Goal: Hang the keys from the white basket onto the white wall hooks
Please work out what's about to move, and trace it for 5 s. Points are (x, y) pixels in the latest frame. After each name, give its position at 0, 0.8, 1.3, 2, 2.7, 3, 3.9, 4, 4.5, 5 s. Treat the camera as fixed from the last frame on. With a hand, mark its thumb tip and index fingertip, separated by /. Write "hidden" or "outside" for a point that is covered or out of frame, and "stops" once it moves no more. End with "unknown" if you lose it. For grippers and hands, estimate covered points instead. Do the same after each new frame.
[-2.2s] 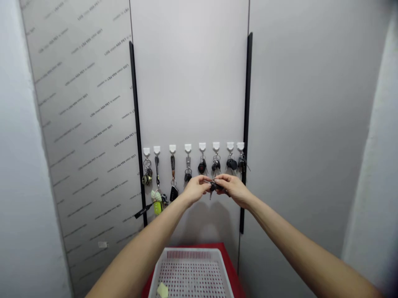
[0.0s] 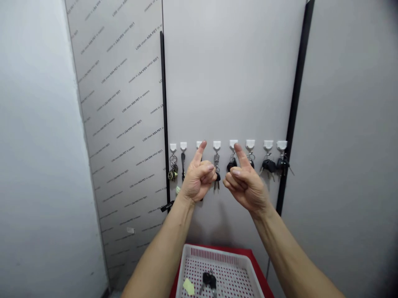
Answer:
key bunch with olive-gold fob: (173, 171) (177, 166) (177, 172) (168, 164) (172, 161) hidden hidden hidden hidden hidden
neon green fob keychain with charms and strap: (180, 187) (180, 187) (180, 187) (180, 187) (180, 187) (190, 180) (231, 266) stops
black car fob with braided leather strap: hidden (199, 180) (206, 162) (182, 170) (183, 169) (193, 168) (218, 259) stops
black keys on silver clip: (217, 173) (217, 173) (217, 173) (217, 173) (217, 173) (217, 173) (217, 173) (217, 173) (220, 162) (217, 158)
keys with round black and red fob: (231, 164) (231, 164) (231, 164) (231, 164) (231, 164) (231, 164) (231, 164) (231, 164) (238, 151) (234, 155)
left hand: (215, 166)/(207, 142) (179, 175)/(173, 162) (177, 170)/(178, 168) (167, 150)/(170, 154) (175, 147)/(171, 148) unknown
right hand: (236, 170)/(237, 145) (199, 161)/(199, 167) (203, 138)/(201, 146) (174, 150)/(173, 154) (180, 148)/(180, 150) (187, 144)/(186, 147) (223, 235)/(221, 233) (230, 193)/(226, 191) (241, 148)/(238, 155) (239, 149)/(240, 154)

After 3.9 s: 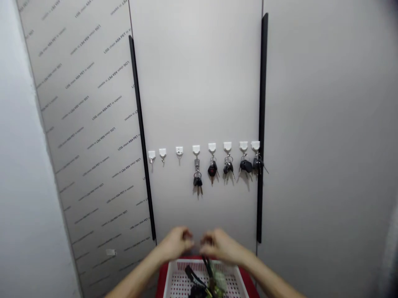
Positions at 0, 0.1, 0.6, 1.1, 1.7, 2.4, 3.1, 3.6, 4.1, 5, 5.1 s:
black keys on silver clip: (197, 178) (197, 178) (197, 168) (193, 164) (191, 196) hidden hidden hidden hidden hidden hidden
keys with round black and red fob: (213, 170) (213, 170) (217, 154) (214, 159) (203, 237) hidden hidden hidden hidden hidden hidden
cluster of black and silver keys: (228, 167) (228, 167) (228, 167) (228, 167) (228, 167) (232, 166) (252, 175) (265, 169) (263, 167) (271, 170) (273, 175)
keys with large black oval fob: (246, 166) (246, 166) (246, 166) (246, 166) (246, 166) (246, 164) (273, 163) (276, 151) (270, 152) (281, 153) (281, 158)
left hand: (192, 245)/(193, 241) (197, 209)/(194, 202) (195, 161)/(197, 161) (193, 154)/(196, 155) (192, 188)/(196, 190) (232, 171)/(227, 168) (246, 158)/(247, 155) (265, 154)/(264, 159) (265, 151)/(267, 155) (269, 144)/(273, 153) (272, 149)/(276, 157)
right hand: (205, 245)/(204, 243) (209, 199)/(207, 196) (217, 151)/(216, 158) (216, 152)/(217, 157) (208, 240)/(210, 248) (246, 164)/(248, 161) (267, 151)/(267, 157) (272, 143)/(270, 147) (265, 143)/(267, 147) (278, 140)/(280, 143) (279, 143)/(283, 146)

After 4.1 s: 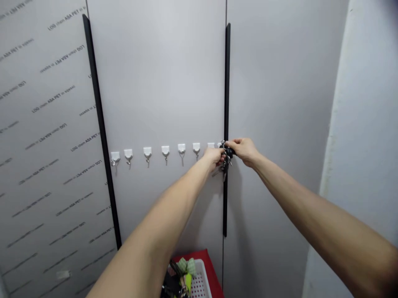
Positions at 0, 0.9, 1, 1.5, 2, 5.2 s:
cluster of black and silver keys: (223, 166) (228, 169) (230, 173) (232, 170) hidden hidden
keys with large black oval fob: (229, 152) (237, 152) (237, 157) (242, 138) (236, 142) hidden
left hand: (225, 151)/(226, 154) (228, 145)/(231, 153) (230, 149)/(233, 157) (225, 146)/(227, 144) (225, 155)/(229, 150) unknown
right hand: (225, 144)/(227, 147) (234, 141)/(235, 144) (235, 144)/(237, 146) (237, 129)/(241, 130) (233, 131)/(235, 133) (171, 277)/(165, 274)

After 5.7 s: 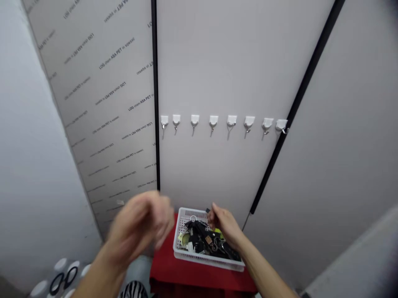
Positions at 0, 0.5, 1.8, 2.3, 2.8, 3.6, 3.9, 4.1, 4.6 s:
neon green fob keychain with charms and strap: (217, 230) (217, 230) hidden hidden (214, 210) (224, 198) (215, 223) (206, 236) (198, 234)
left hand: (165, 190)/(173, 209) (205, 160)/(207, 187) (221, 242)/(214, 237) (219, 240)/(211, 234) (224, 222)/(219, 213) (212, 228)/(211, 222) (202, 218)/(205, 225) (209, 227)/(209, 239) (195, 202)/(192, 195)
right hand: (212, 203)/(211, 218) (233, 163)/(232, 187) (216, 227)/(216, 228) unknown

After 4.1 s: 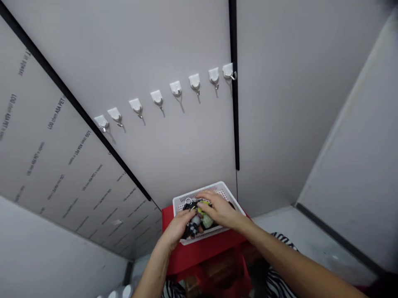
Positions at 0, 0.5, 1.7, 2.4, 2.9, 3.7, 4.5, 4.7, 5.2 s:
neon green fob keychain with charms and strap: (202, 215) (194, 218) (132, 175) (137, 180) stops
black keys on silver clip: hidden hidden hidden hidden hidden hidden (164, 176) (146, 155) (141, 148)
left hand: (197, 210)/(202, 219) (174, 195)/(170, 188) (86, 127)/(90, 125) (97, 132)/(102, 130) (174, 209)/(176, 202) (188, 211)/(190, 205) (153, 164)/(158, 166) (127, 141)/(134, 144) (122, 135)/(127, 139)
right hand: (202, 203)/(197, 198) (190, 208)/(185, 204) (104, 143)/(111, 143) (114, 151)/(117, 151) (197, 200)/(195, 196) (204, 202)/(201, 199) (155, 161)/(156, 156) (129, 138)/(130, 136) (124, 133)/(121, 132)

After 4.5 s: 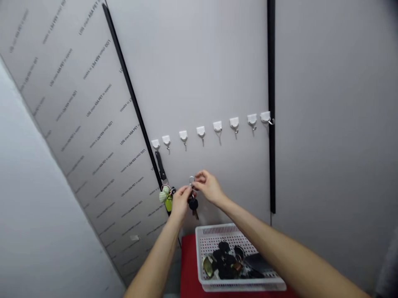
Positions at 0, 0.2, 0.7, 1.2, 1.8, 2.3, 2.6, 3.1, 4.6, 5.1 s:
black car fob with braided leather strap: hidden hidden hidden hidden hidden (230, 248) (226, 230) (201, 192) (192, 174) (192, 174)
black keys on silver clip: (193, 199) (180, 175) (175, 169) (173, 165) stops
left hand: (193, 187)/(194, 189) (177, 163)/(179, 166) (171, 157)/(172, 160) (214, 255)/(215, 247) (226, 272)/(226, 272) (217, 244)/(223, 253) (213, 218)/(215, 218) (190, 164)/(191, 168) (215, 242)/(214, 235) (221, 256)/(221, 254)
right hand: (194, 184)/(194, 180) (177, 161)/(177, 159) (171, 155)/(169, 154) (228, 257)/(222, 250) (238, 265)/(232, 259) (233, 252)/(233, 252) (222, 232)/(220, 231) (189, 171)/(189, 174) (229, 239)/(224, 234) (246, 271)/(243, 266)

